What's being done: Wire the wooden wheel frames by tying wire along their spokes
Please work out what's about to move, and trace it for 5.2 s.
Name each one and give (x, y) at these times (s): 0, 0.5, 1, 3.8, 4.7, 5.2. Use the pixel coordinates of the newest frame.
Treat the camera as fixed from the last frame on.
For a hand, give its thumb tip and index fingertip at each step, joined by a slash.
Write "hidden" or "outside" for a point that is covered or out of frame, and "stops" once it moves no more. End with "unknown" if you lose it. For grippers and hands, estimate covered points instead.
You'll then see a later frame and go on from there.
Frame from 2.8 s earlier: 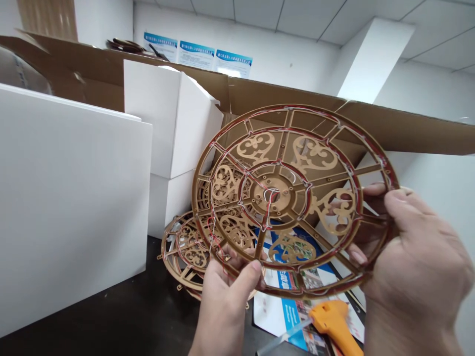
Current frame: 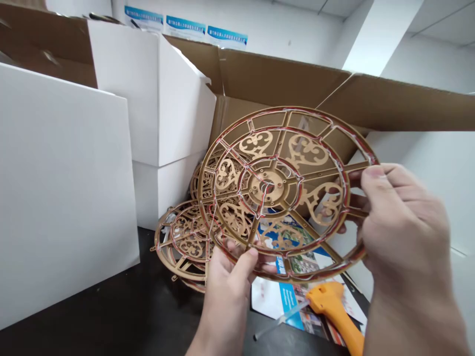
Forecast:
gold ornate wheel frame with red wire: (270, 188) (262, 197) (255, 194) (274, 210) (279, 202) (279, 204)
left hand: (260, 245)/(243, 251) (255, 252)/(239, 257) (243, 246)/(230, 250) (249, 254)/(242, 243) (250, 250)/(241, 236) (252, 252)/(244, 240)
right hand: (361, 164)/(349, 182) (367, 171)/(344, 186) (331, 178)/(327, 196) unknown

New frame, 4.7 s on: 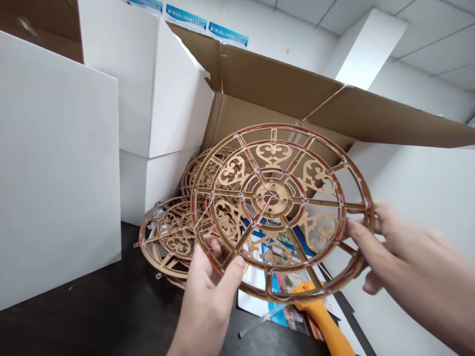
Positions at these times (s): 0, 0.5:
right hand: (344, 221)/(348, 225) (332, 233)/(334, 233)

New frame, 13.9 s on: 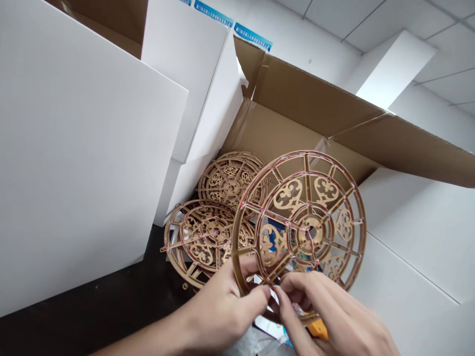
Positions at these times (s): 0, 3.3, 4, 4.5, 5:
gold ornate wheel frame with red wire: (309, 233) (323, 253) (320, 260) (328, 270) (329, 278)
left hand: (292, 295)/(307, 278) (301, 302)/(315, 301) (315, 320)/(316, 290) (311, 329)/(308, 304) (289, 314)/(283, 296)

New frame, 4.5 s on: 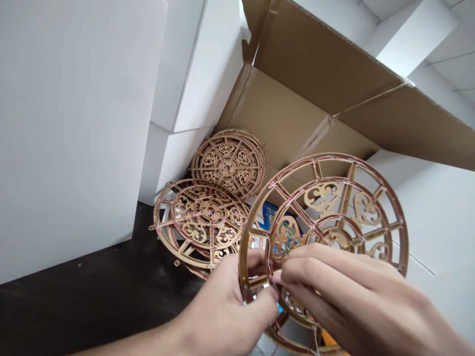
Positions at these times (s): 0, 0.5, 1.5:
gold ornate wheel frame with red wire: (332, 247) (332, 256) (335, 271)
left hand: (309, 306)/(306, 281) (284, 291)/(280, 273) (296, 297)/(279, 285)
right hand: (297, 286)/(292, 295) (312, 294)/(286, 281) (309, 298)/(305, 296)

